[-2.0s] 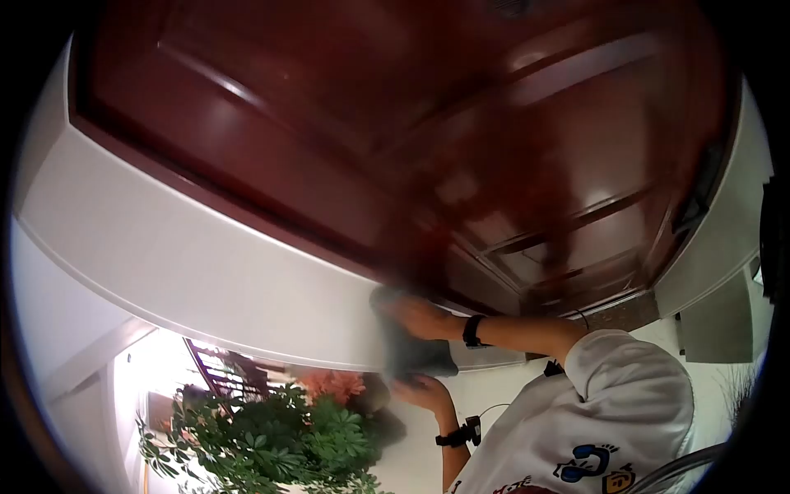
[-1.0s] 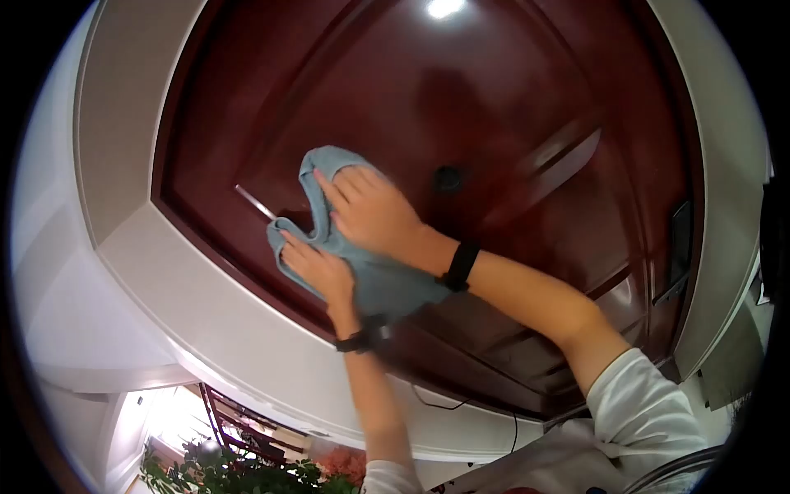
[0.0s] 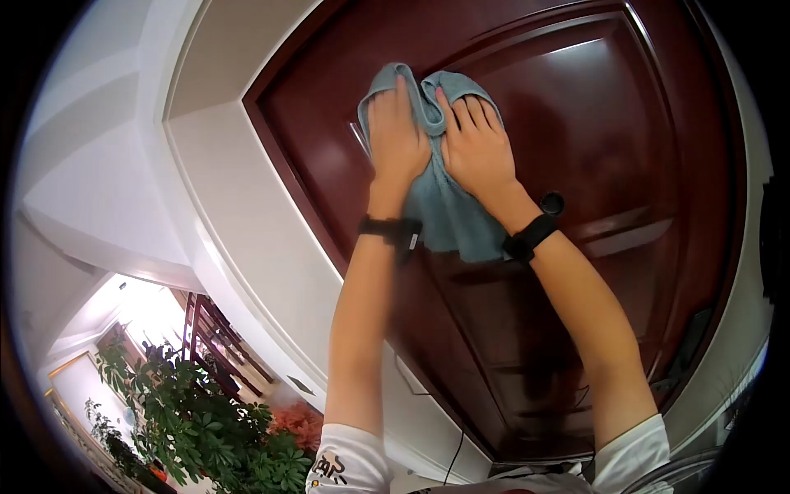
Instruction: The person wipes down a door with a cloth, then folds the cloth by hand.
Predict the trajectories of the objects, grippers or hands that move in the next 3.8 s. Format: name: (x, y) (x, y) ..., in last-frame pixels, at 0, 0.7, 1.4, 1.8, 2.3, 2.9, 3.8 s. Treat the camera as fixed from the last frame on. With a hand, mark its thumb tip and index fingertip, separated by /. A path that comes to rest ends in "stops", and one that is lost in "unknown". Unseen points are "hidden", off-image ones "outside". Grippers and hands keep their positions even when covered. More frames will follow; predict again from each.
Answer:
blue-gray cloth: (438, 173) (403, 161) (355, 134) (352, 117) (354, 117) (370, 115) (581, 15)
left hand: (418, 118)/(402, 80) (364, 113)/(334, 90) (309, 113)/(295, 101) (298, 107)/(285, 97) (304, 104)/(290, 95) (324, 91)/(311, 78) outside
right hand: (447, 133)/(443, 91) (392, 121)/(377, 84) (313, 95)/(306, 70) (315, 76)/(300, 64) (310, 85)/(301, 67) (324, 72)/(303, 56) outside

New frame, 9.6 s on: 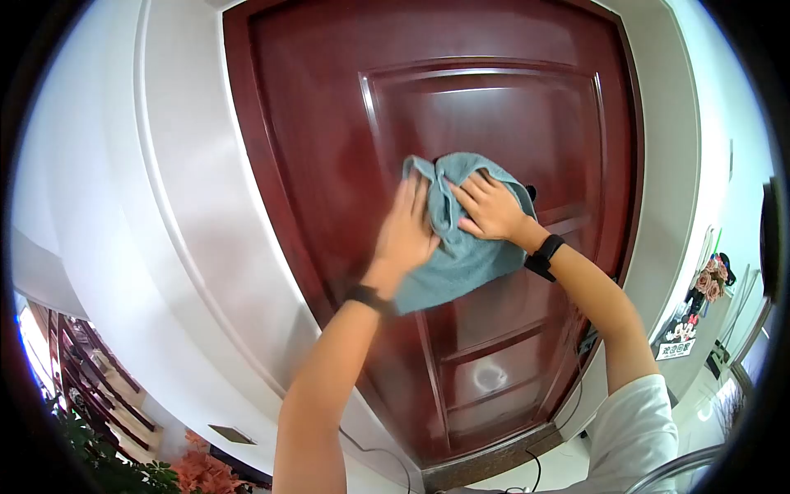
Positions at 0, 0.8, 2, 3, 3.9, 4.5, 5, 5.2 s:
blue-gray cloth: (457, 235) (475, 175) (527, 168) (566, 202) (468, 213) (362, 266) (338, 251) (311, 183)
left hand: (442, 230)/(430, 194) (449, 133)/(416, 94) (529, 132)/(515, 94) (568, 168)/(563, 135) (455, 199)/(448, 167) (351, 274)/(334, 254) (333, 293)/(309, 268) (334, 312)/(307, 283)
right hand: (455, 223)/(446, 180) (489, 130)/(485, 87) (554, 111)/(558, 81) (585, 140)/(586, 119) (482, 178)/(482, 135) (338, 232)/(313, 199) (332, 190)/(297, 152) (275, 136)/(254, 95)

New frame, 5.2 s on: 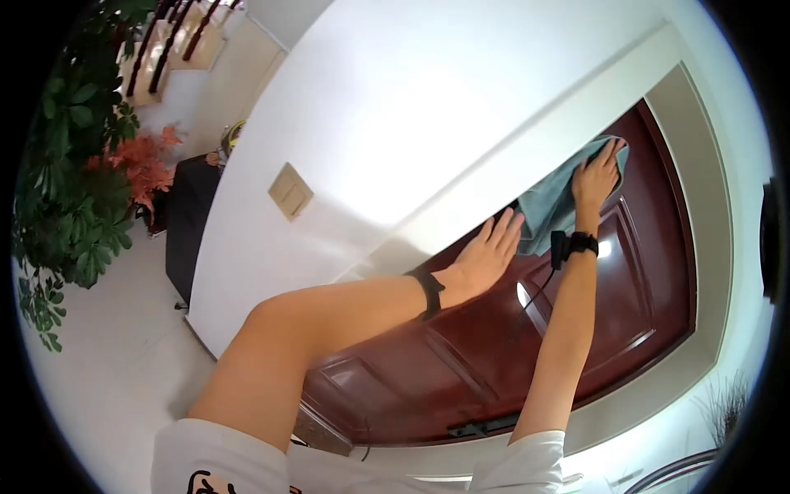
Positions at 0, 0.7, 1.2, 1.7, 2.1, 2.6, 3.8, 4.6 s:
blue-gray cloth: (562, 195) (513, 208) (536, 230) (518, 267) (461, 307) (502, 275) (463, 327) (524, 319)
left hand: (501, 260)/(513, 229) (505, 276)/(516, 249) (536, 218)/(548, 191) (529, 243)/(543, 229) (459, 293)/(480, 286) (504, 263)/(530, 246) (467, 305)/(481, 292) (536, 293)/(549, 277)
right hand: (585, 157)/(613, 140) (544, 172)/(552, 157) (560, 210)/(580, 195) (550, 265)/(569, 254) (478, 318)/(497, 307) (530, 261)/(557, 259) (480, 330)/(503, 328) (541, 316)/(563, 312)

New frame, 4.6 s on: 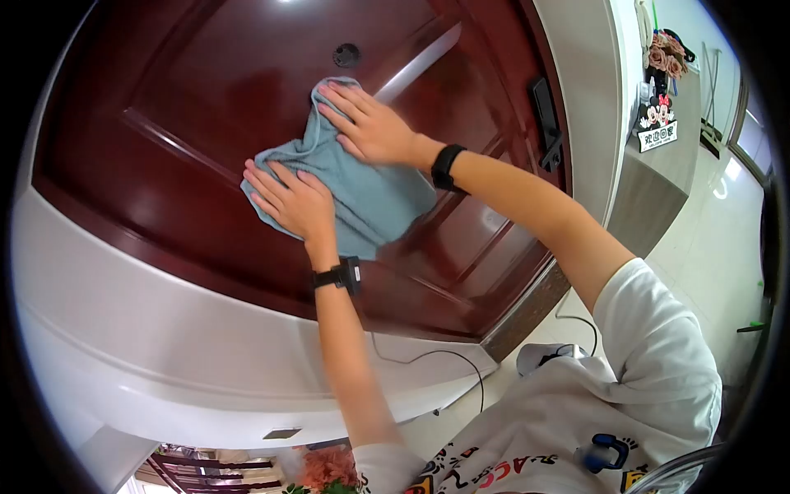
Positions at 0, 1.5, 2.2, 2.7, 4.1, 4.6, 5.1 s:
blue-gray cloth: (342, 179) (466, 144) (380, 195) (388, 231) (477, 188) (391, 219) (229, 152)
left hand: (298, 170)/(268, 160) (447, 143)/(434, 128) (351, 220)/(321, 236) (398, 244)/(376, 256) (475, 199)/(470, 185) (397, 228)/(392, 209) (207, 151)/(180, 146)
right hand: (338, 140)/(321, 106) (476, 136)/(477, 114) (375, 187)/(349, 176) (382, 229)/(362, 233) (475, 183)/(483, 167) (402, 209)/(397, 214) (226, 160)/(216, 129)

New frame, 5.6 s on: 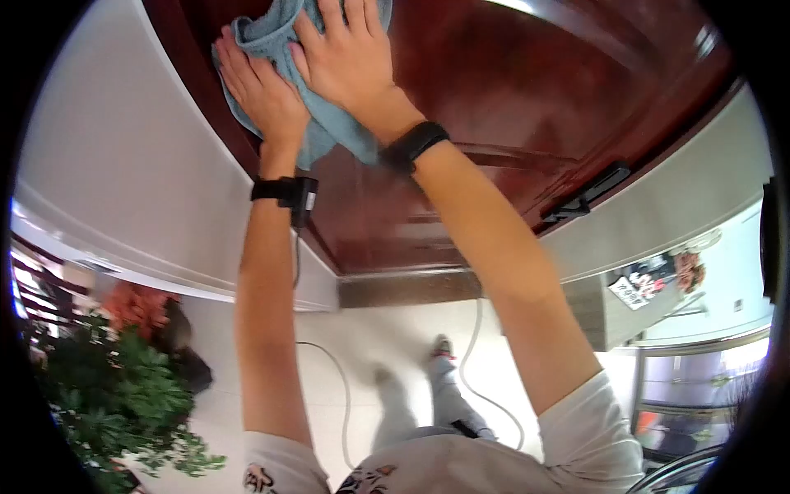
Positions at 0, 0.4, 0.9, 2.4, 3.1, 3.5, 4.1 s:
blue-gray cloth: (302, 74) (319, 173) (339, 221) (410, 223) (423, 235) (460, 250) (463, 275)
left hand: (290, 50)/(256, 29) (300, 148)/(273, 135) (333, 224)/(325, 210) (383, 213)/(376, 207) (397, 229)/(399, 226) (432, 248)/(432, 242) (436, 243)/(432, 237)
right hand: (297, 44)/(298, 11) (314, 151)/(312, 128) (344, 215)/(332, 207) (428, 217)/(424, 212) (439, 217)/(440, 212) (497, 225)/(495, 215) (495, 264)/(503, 263)

